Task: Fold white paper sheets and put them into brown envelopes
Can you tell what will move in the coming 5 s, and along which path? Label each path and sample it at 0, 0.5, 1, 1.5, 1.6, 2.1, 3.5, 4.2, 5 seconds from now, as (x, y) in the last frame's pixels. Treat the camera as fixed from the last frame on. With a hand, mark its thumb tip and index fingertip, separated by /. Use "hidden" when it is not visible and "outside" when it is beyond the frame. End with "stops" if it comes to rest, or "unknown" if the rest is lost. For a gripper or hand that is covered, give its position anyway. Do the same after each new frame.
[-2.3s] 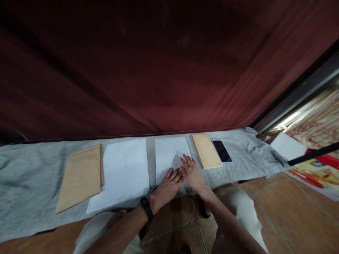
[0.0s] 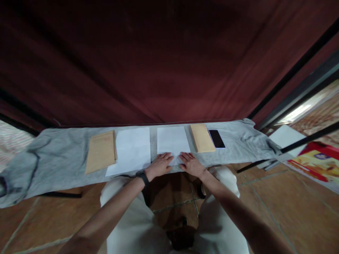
folded white paper sheet: (174, 144) (176, 148) (175, 152) (176, 147) stops
left hand: (169, 167)/(174, 159) (163, 165)/(168, 161) (162, 169)/(164, 165) (161, 153)/(161, 154) (161, 150)/(159, 154) (159, 148)/(158, 143) (160, 151)/(161, 147) (159, 149)/(158, 145) (160, 150)/(159, 149)
right hand: (182, 166)/(179, 157) (190, 164)/(184, 162) (196, 165)/(193, 166) (191, 153)/(190, 155) (191, 151)/(191, 154) (190, 150)/(190, 143) (172, 153)/(173, 146) (172, 152)/(173, 145) (175, 152)/(175, 145)

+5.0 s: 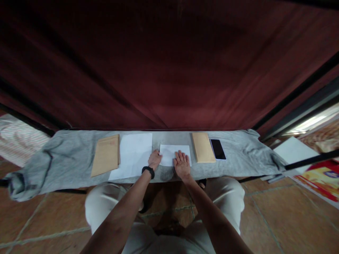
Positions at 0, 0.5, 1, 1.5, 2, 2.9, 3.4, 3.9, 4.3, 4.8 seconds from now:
left hand: (161, 157)/(160, 156) (160, 156)/(159, 151) (174, 156)/(173, 149) (167, 158)/(163, 151) unknown
right hand: (175, 160)/(176, 153) (177, 157)/(177, 150) (177, 157)/(177, 150) (176, 158)/(177, 151) (175, 161)/(175, 153) (175, 166)/(173, 156) (182, 150)/(179, 148) (174, 163)/(173, 156) (175, 165)/(175, 157) (177, 165)/(179, 156)

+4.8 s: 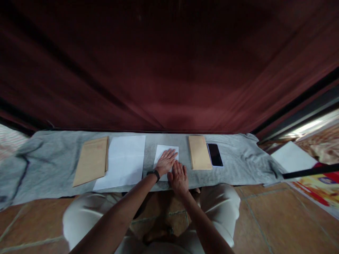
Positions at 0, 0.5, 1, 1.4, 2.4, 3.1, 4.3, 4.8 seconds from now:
folded white paper sheet: (166, 159) (167, 161) (166, 160) (166, 162) (166, 166) (166, 156) (165, 163) (166, 159)
left hand: (174, 160)/(177, 154) (160, 164)/(159, 156) (165, 171)/(167, 163) (160, 170)/(157, 162) (159, 159)/(159, 159) (151, 168)/(160, 163) (166, 179)/(169, 172) (156, 163)/(157, 166)
right hand: (171, 173)/(174, 163) (171, 173)/(175, 163) (169, 172)/(169, 163) (173, 171)/(176, 162) (176, 153)/(175, 155) (182, 168)/(176, 163) (177, 177)/(173, 175) (178, 162)/(177, 164)

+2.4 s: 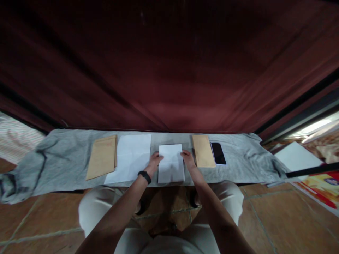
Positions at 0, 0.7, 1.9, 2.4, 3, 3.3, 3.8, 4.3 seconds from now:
folded white paper sheet: (171, 163) (171, 154) (171, 161) (171, 157) stops
left hand: (165, 156)/(164, 156) (157, 164)/(165, 160) (172, 175)/(174, 169) (162, 161)/(163, 163) (161, 155)/(160, 154) (161, 153)/(159, 152) stops
right hand: (180, 151)/(179, 153) (187, 166)/(180, 160) (181, 173)/(178, 172) (182, 160)/(181, 162) (180, 153)/(181, 155) (179, 150)/(182, 152) (175, 159)/(175, 153) (173, 161)/(173, 153)

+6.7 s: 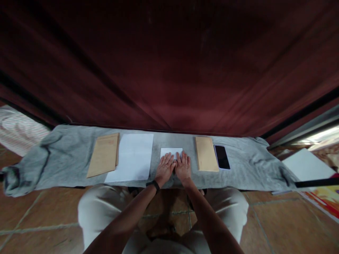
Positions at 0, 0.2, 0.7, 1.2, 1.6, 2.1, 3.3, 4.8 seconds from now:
folded white paper sheet: (172, 155) (172, 155) (171, 154) (174, 156) (177, 161) (174, 165) (174, 164) (176, 170)
left hand: (174, 164)/(174, 157) (172, 164)/(173, 156) (172, 164)/(174, 157) (169, 162)/(169, 154) (169, 167)/(168, 162) (168, 173)/(167, 171) (172, 188)/(174, 178) (165, 169)/(166, 168)
right hand: (177, 162)/(178, 153) (177, 161)/(178, 153) (181, 152)/(180, 147) (182, 153)/(182, 154) (183, 168)/(185, 171) (177, 174)/(172, 169) (174, 178)/(175, 168) (190, 172)/(189, 164)

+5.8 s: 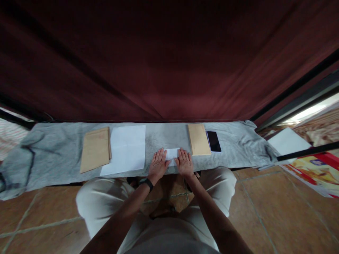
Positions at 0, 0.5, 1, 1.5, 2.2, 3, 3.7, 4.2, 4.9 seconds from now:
left hand: (169, 161)/(166, 152) (170, 162)/(167, 152) (176, 165)/(176, 157) (177, 174)/(179, 165) (171, 162)/(168, 153) (170, 159)/(167, 150) (164, 154)/(163, 145) (174, 153)/(173, 154) (164, 156)/(162, 155)
right hand: (176, 159)/(178, 150) (180, 169)/(180, 160) (184, 173)/(181, 164) (181, 167)/(178, 160) (178, 158)/(177, 150) (178, 158)/(177, 151) (182, 148)/(177, 148) (171, 167)/(168, 165) (182, 158)/(184, 160)

